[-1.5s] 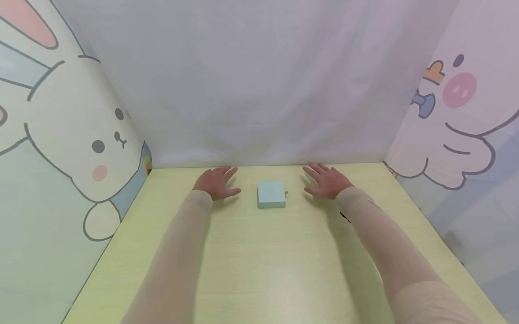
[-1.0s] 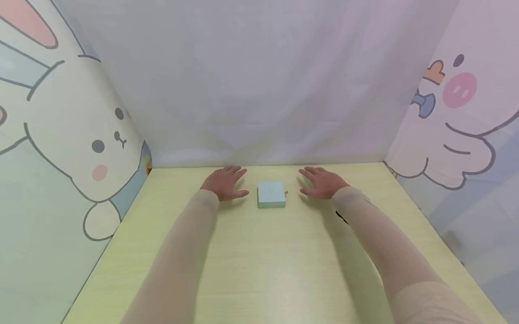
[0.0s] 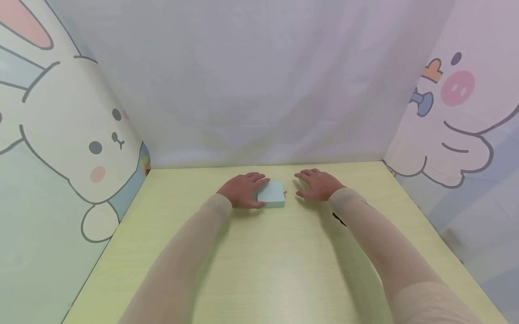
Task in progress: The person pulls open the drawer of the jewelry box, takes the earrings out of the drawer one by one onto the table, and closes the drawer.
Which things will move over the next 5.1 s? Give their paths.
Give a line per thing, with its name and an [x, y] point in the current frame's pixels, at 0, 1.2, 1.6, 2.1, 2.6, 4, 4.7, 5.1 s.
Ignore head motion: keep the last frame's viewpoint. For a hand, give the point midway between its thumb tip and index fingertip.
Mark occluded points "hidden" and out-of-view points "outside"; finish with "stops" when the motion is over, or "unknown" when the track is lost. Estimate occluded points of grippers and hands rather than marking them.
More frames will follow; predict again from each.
right hand: [297, 184] [289, 193] [287, 194] [287, 194] [287, 195] [290, 194] [294, 194] [296, 194]

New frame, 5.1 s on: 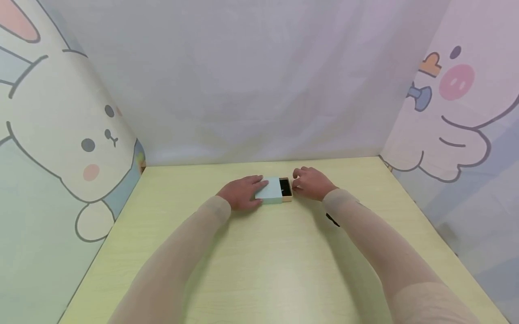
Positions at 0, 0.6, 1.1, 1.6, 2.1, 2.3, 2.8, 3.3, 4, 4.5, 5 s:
right hand: [294, 190] [300, 190] [302, 190] [305, 190] [308, 190] [309, 191] [310, 189] [304, 188] [298, 193] [298, 191] [298, 188]

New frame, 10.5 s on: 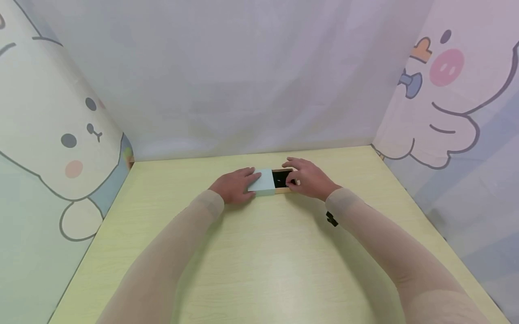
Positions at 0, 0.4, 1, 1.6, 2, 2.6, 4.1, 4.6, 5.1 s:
small stud earring: [286, 184] [286, 186] [284, 190] [282, 198] [278, 205] [274, 212] [271, 216] stops
right hand: [290, 187] [290, 189] [287, 193] [285, 199] [281, 207] [276, 214] [279, 204] [285, 188] [287, 184]

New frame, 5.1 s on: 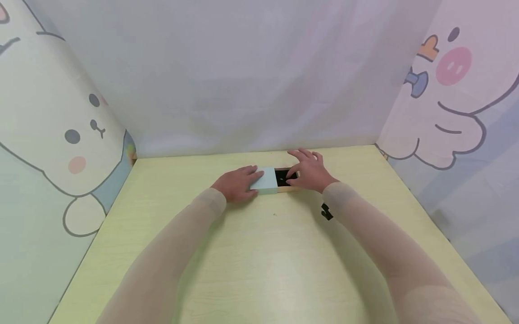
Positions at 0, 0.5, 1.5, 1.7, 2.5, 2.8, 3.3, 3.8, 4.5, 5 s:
small stud earring: [282, 179] [282, 178] [282, 176] [284, 176] [286, 189] [286, 197] [285, 208] [286, 212] stops
right hand: [289, 182] [285, 183] [285, 179] [287, 178] [289, 195] [289, 201] [288, 212] [289, 216] stops

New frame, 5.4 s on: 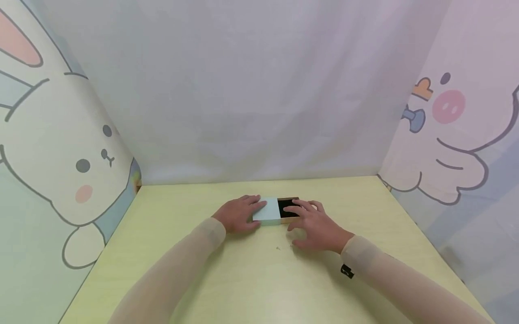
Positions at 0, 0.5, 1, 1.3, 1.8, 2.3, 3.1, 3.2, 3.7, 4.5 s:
right hand: [293, 241] [298, 226] [302, 219] [305, 215] [309, 211] [306, 211] stops

